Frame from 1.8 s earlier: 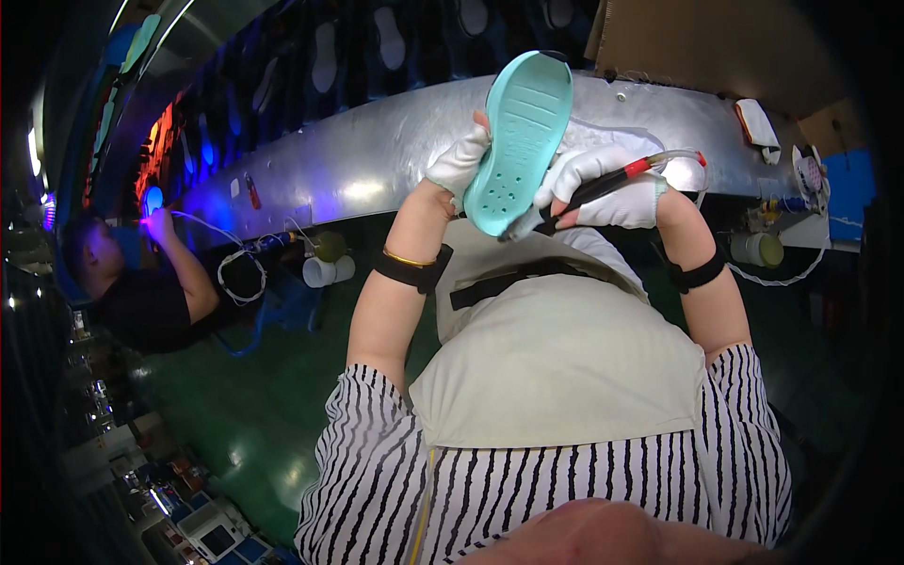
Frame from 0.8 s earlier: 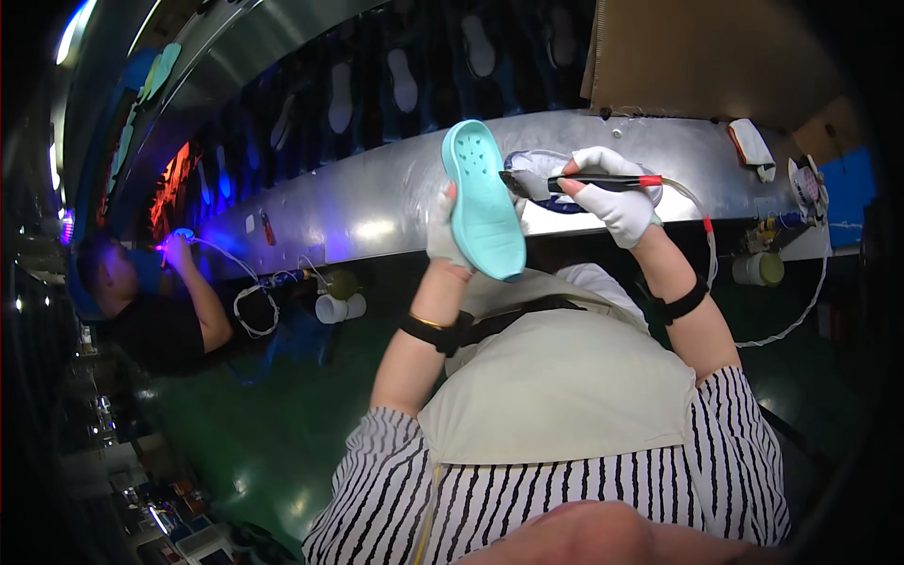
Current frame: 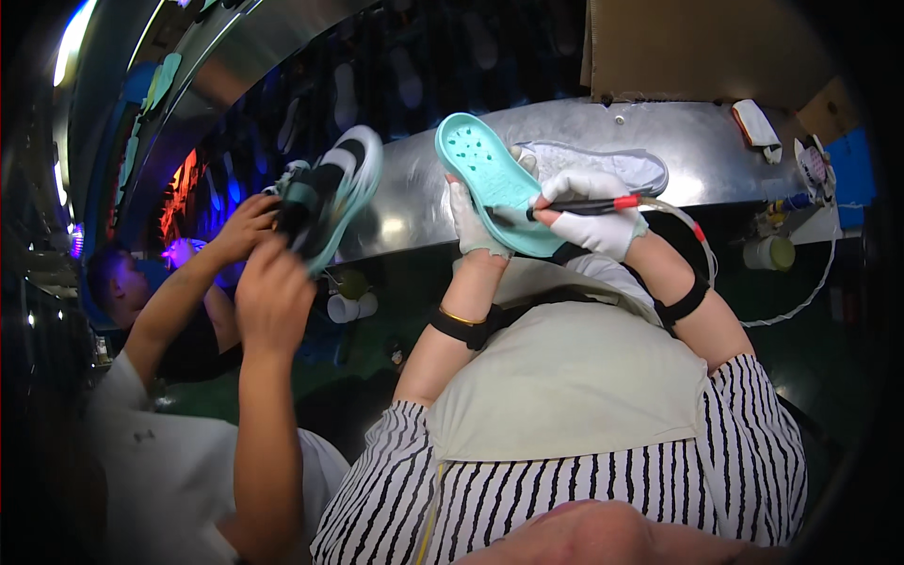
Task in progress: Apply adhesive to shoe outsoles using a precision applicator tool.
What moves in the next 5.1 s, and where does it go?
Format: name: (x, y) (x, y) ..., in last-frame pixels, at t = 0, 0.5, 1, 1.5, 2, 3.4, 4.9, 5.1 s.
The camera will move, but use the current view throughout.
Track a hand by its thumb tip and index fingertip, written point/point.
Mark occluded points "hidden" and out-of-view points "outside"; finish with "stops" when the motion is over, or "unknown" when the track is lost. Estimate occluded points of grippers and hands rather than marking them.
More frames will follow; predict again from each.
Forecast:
turquoise shoe outsole: (494, 186) (508, 162) (498, 141) (507, 140) (481, 167) (695, 169) (490, 204) (491, 197)
black and red adhesive applicator brush: (572, 208) (588, 178) (582, 220) (579, 205) (579, 192) (729, 243) (589, 209) (569, 231)
left hand: (446, 174)/(492, 142) (450, 172)/(502, 141) (451, 158)/(499, 121) (451, 154)/(511, 131) (431, 189)/(473, 158) (650, 187)/(689, 182) (438, 231)/(472, 194) (439, 221)/(480, 188)
right hand: (545, 218)/(545, 207) (564, 185)/(563, 175) (559, 227)/(562, 212) (555, 211)/(555, 201) (537, 202)/(538, 195) (710, 245)/(711, 236) (544, 227)/(544, 217) (539, 249)/(538, 237)

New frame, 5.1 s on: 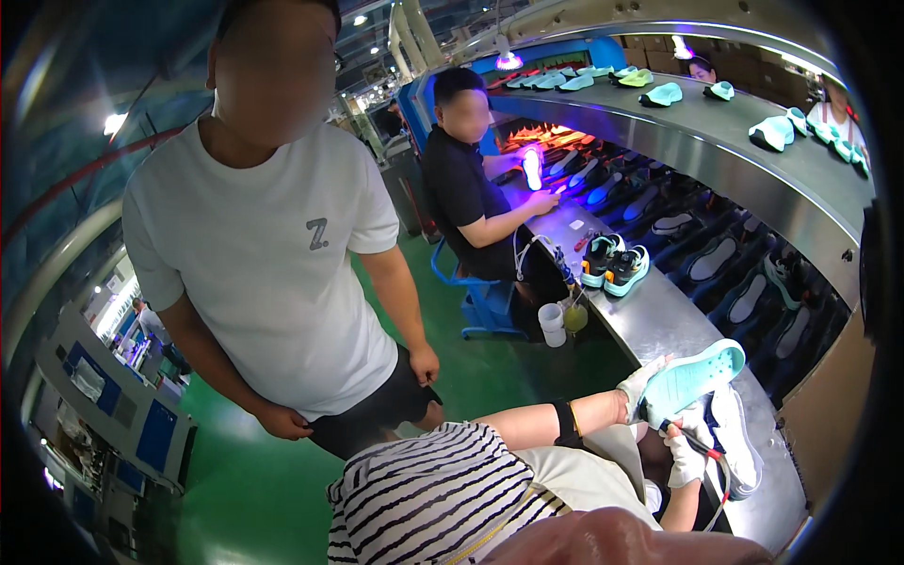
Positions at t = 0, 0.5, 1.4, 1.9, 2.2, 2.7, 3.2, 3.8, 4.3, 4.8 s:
turquoise shoe outsole: (694, 379) (709, 397) (677, 420) (695, 409) (691, 401) (726, 350) hidden hidden hidden hidden
black and red adhesive applicator brush: (689, 439) (686, 449) (709, 452) (724, 439) (716, 446) (738, 458) (759, 483) (746, 470) (753, 480) (749, 472)
left hand: (670, 355)/(695, 370) (698, 351)/(714, 376) (710, 380)/(709, 396) (697, 373)/(712, 404) (687, 369)/(706, 399) (717, 326)/(742, 342) (788, 215)/(797, 220) (631, 352)/(632, 351) (631, 325)/(633, 308) (630, 326)/(634, 312)
right hand: (672, 427)/(678, 423) (681, 443)/(684, 438) (689, 451)/(694, 446) (716, 431)/(722, 423) (710, 431)/(717, 426) (735, 448)/(740, 446) (754, 475)/(763, 470) (741, 470)/(753, 457) (749, 476)/(761, 464) (741, 471)/(754, 462)

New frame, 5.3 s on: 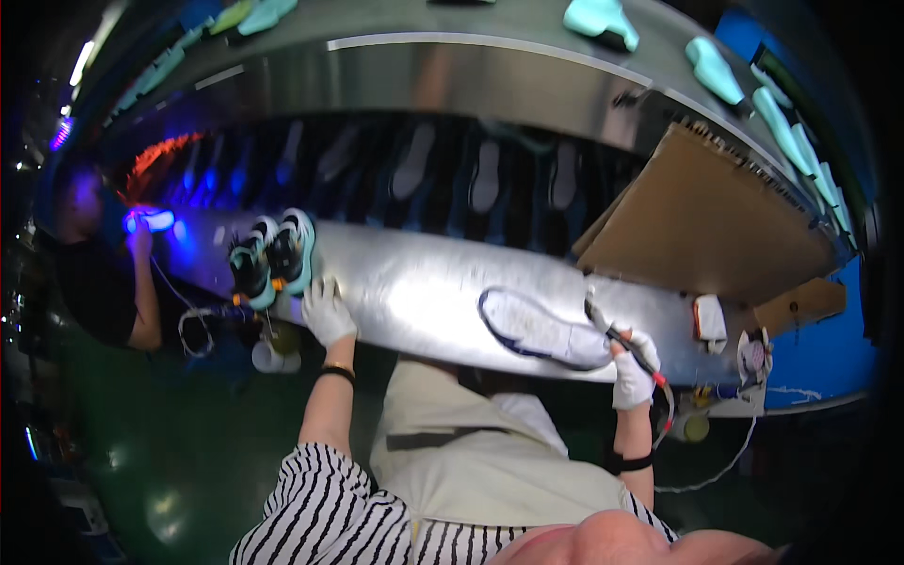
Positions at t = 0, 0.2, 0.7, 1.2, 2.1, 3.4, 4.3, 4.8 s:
turquoise shoe outsole: hidden outside outside (221, 14) (467, 365) (452, 352) (441, 303) (463, 316)
black and red adhesive applicator brush: (626, 345) (629, 330) (641, 362) (634, 356) (532, 336) (520, 398) (510, 397) (509, 396)
left hand: (336, 298)/(330, 278) (346, 271)/(338, 246) (454, 11)/outside (176, 28)/(208, 10) (399, 323)/(468, 311) (420, 350)/(477, 341) (386, 312)/(476, 297) (456, 291)/(485, 303)
right hand: (614, 347)/(622, 334) (616, 333)/(625, 321) (625, 360)/(635, 349) (619, 357)/(627, 343) (509, 335)/(515, 321) (501, 397)/(502, 387) (490, 410)/(491, 394) (496, 407)/(494, 408)

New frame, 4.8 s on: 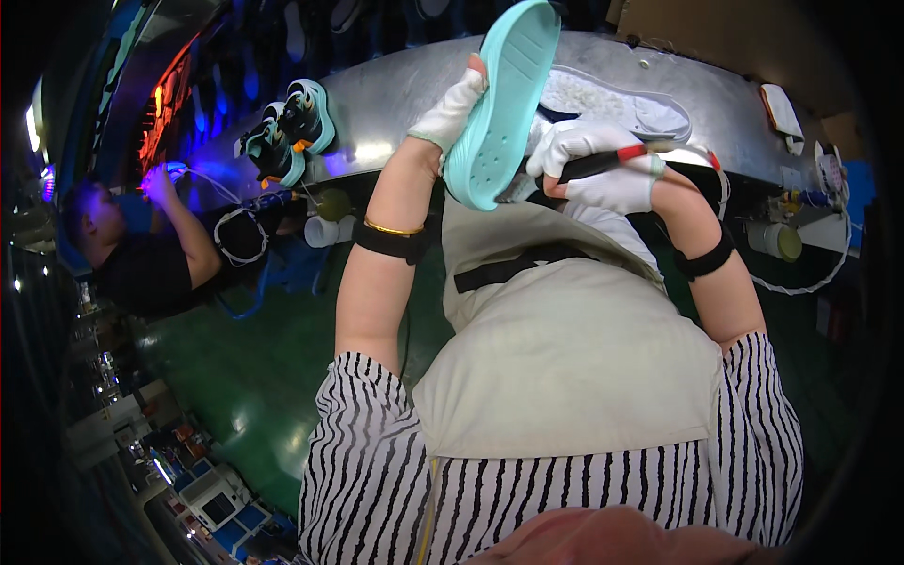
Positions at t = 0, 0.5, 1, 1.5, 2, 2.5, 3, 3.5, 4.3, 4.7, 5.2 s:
turquoise shoe outsole: (504, 106) (425, 44) (529, 143) (503, 125) (479, 103) (483, 59) (501, 58) (541, 74) (510, 61) (502, 70) (517, 98)
black and red adhesive applicator brush: (576, 169) (631, 111) (597, 73) (567, 152) (582, 125) (586, 148) (579, 146) (572, 142) (586, 116) (576, 117) (616, 17)
left hand: (474, 60)/(520, 77) (331, 75)/(407, 37) (489, 125)/(535, 108) (448, 109)/(496, 83) (410, 101)/(468, 68) (408, 96)/(489, 53) (425, 73)/(513, 50) (463, 58)/(529, 63) (446, 63)/(517, 56) (440, 88)/(500, 63) (450, 109)/(528, 85)
right hand: (565, 188)/(562, 186) (603, 132)/(609, 121) (557, 74)/(562, 62) (543, 153)/(544, 137) (552, 134)/(552, 124) (551, 157)/(554, 143) (550, 163)/(549, 147) (553, 170)/(549, 146) (558, 135)/(557, 118) (543, 124)/(545, 112) (582, 18)/(584, 7)

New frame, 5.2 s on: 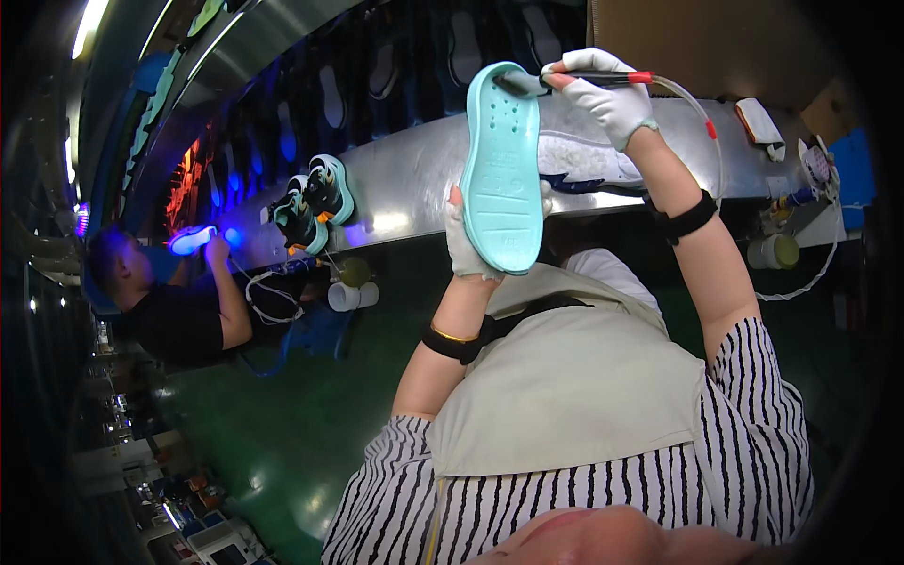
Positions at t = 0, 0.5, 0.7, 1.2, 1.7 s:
turquoise shoe outsole: (503, 168) (490, 165) (472, 167) (466, 162) outside
black and red adhesive applicator brush: (579, 79) (586, 132) (592, 138) (599, 115) (680, 120)
left hand: (447, 184)/(511, 155) (434, 186)/(491, 160) (425, 184)/(478, 157) (413, 180)/(475, 153) outside
right hand: (550, 87)/(551, 76) (563, 145)/(566, 140) (568, 140)/(574, 137) (584, 136)/(585, 124) (661, 127)/(665, 116)

